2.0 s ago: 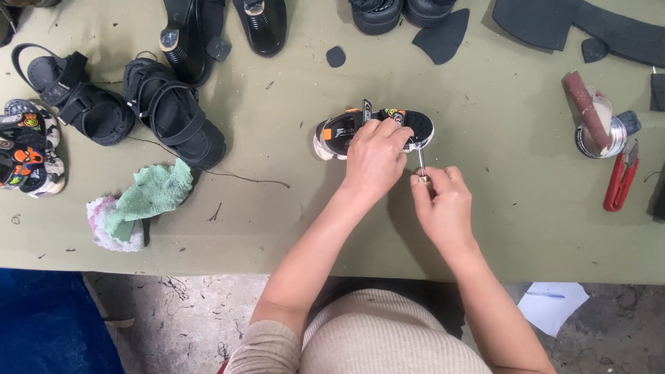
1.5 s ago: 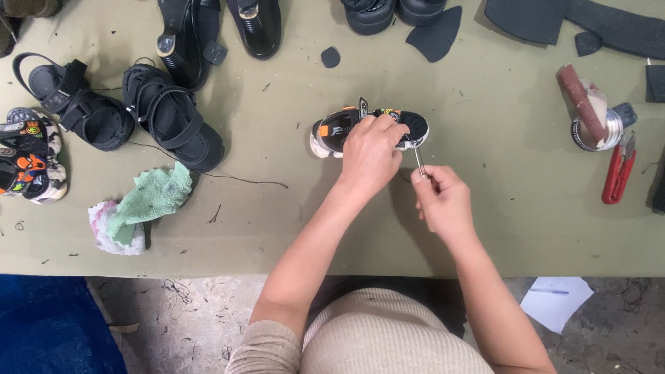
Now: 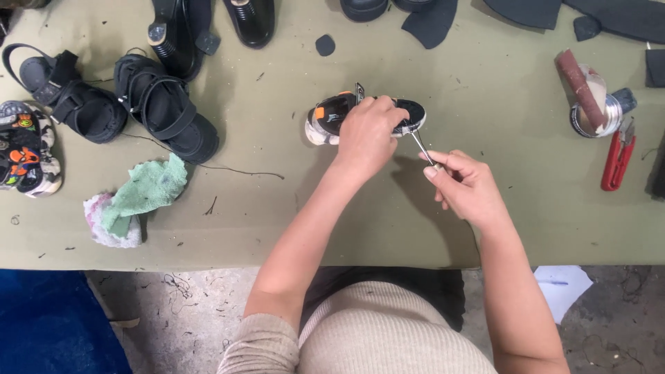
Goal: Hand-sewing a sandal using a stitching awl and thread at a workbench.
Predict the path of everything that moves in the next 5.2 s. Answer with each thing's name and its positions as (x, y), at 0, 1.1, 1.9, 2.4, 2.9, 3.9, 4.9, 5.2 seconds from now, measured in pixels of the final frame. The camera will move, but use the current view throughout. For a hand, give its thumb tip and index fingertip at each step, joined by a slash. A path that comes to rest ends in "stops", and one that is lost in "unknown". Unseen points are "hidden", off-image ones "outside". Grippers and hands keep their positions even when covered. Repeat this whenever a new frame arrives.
black and orange child's sandal: (365, 118) (362, 125) (359, 120) (358, 119) (358, 119) (336, 117) (347, 112) (345, 108)
wooden-handled stitching awl: (439, 171) (436, 178) (467, 169) (430, 142) (448, 116) (405, 91) (412, 79) (409, 74)
black sewing thread: hidden (419, 166) (430, 170) (406, 152) (431, 179) (406, 161) (308, 149) (286, 169)
left hand: (385, 137)/(401, 119) (392, 140)/(402, 129) (392, 136)/(399, 122) (396, 153)/(396, 147) (401, 145)/(404, 144) (388, 153)/(385, 143) (247, 177)/(251, 165) (200, 217)/(205, 205)
right hand: (430, 172)/(425, 153) (426, 182)/(430, 168) (444, 171)/(453, 149) (412, 156)/(419, 115) (428, 127)/(436, 93) (388, 102)/(393, 73) (393, 90)/(402, 70) (394, 87)/(401, 63)

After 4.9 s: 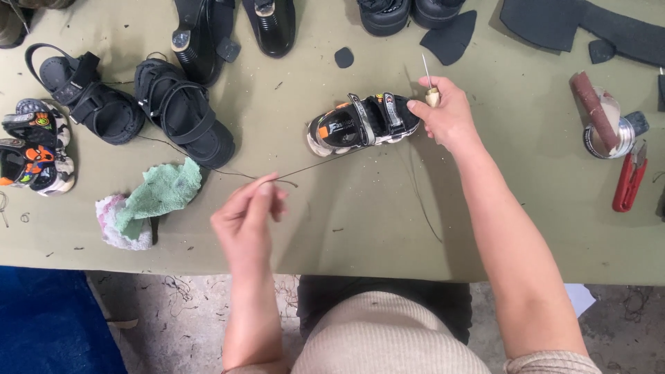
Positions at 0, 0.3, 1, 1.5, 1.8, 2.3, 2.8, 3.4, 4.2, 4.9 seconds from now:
wooden-handled stitching awl: (432, 97) (430, 93) (431, 97) (437, 109) (453, 121) (458, 127) (455, 124) (451, 120) stops
black sewing thread: (327, 161) (305, 180) (276, 202) (286, 196) (301, 183) (288, 187) (288, 186) (289, 185) (286, 186) (282, 188)
left hand: (270, 188)/(274, 176) (220, 226)/(226, 214) (147, 274)/(151, 269) (178, 248)/(182, 242) (206, 225)/(180, 214) (382, 171)/(378, 150) (387, 156)/(390, 148) (394, 131)/(402, 116) (388, 151)/(392, 135) (385, 149)/(391, 130)
right hand: (412, 106)/(421, 86) (413, 103)/(421, 79) (411, 103)/(419, 82) (417, 112)/(427, 92) (444, 124)/(454, 105) (443, 128)/(450, 109) (409, 117)/(409, 116) (413, 121)/(419, 131) (415, 146)/(412, 132) (403, 132)/(401, 135)

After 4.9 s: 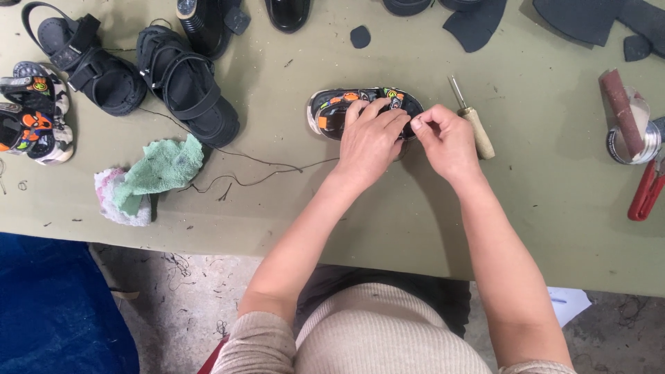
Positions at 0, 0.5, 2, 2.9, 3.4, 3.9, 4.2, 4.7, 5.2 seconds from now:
black and orange child's sandal: (365, 114) (369, 110) (375, 129) stops
left hand: (396, 139)/(404, 118) (401, 129)/(406, 109) (425, 133)/(434, 125) (435, 113)/(437, 106) (421, 121)/(416, 130) (413, 123)/(407, 135) (412, 125)/(410, 133) (414, 130)/(412, 137) (412, 128)/(410, 139)
right hand: (417, 121)/(414, 125) (434, 102)/(434, 107) (426, 139)/(431, 141) (429, 127)/(431, 118) (434, 127)/(431, 125) (429, 127)/(429, 127) stops

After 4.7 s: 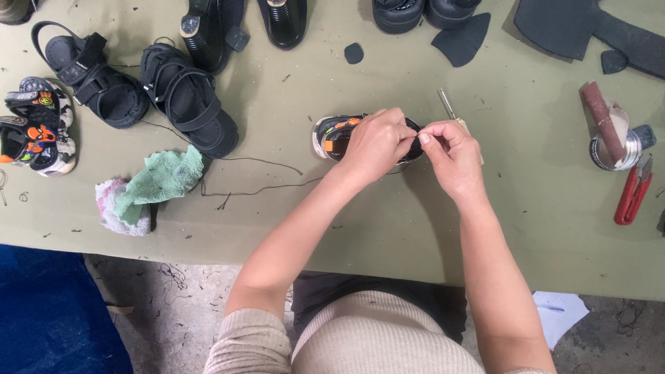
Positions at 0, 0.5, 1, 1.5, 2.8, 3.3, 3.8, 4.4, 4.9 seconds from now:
left hand: (405, 138)/(403, 145) (403, 137)/(402, 147) (402, 138)/(400, 147) (404, 136)/(400, 145) (406, 153)/(407, 146) (414, 155)/(419, 138) (397, 152)/(398, 155) (417, 159)/(421, 154) (430, 141)/(435, 132)
right hand: (422, 137)/(422, 139) (419, 140)/(419, 139) (417, 139)/(415, 139) (418, 144)/(416, 132) (420, 142)/(418, 137) (419, 142)/(420, 136) (422, 141)/(419, 136) (417, 151)/(416, 146) (409, 150)/(407, 155)

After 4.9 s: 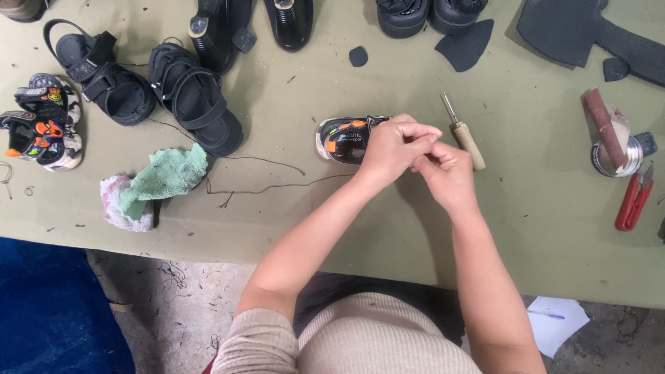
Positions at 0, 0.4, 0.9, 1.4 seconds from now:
left hand: (433, 143)/(438, 134) (397, 126)/(407, 111) (399, 141)/(404, 142) (400, 150)/(403, 150)
right hand: (412, 151)/(410, 156) (425, 143)/(422, 142) (413, 148)/(412, 145) (420, 147)/(417, 144)

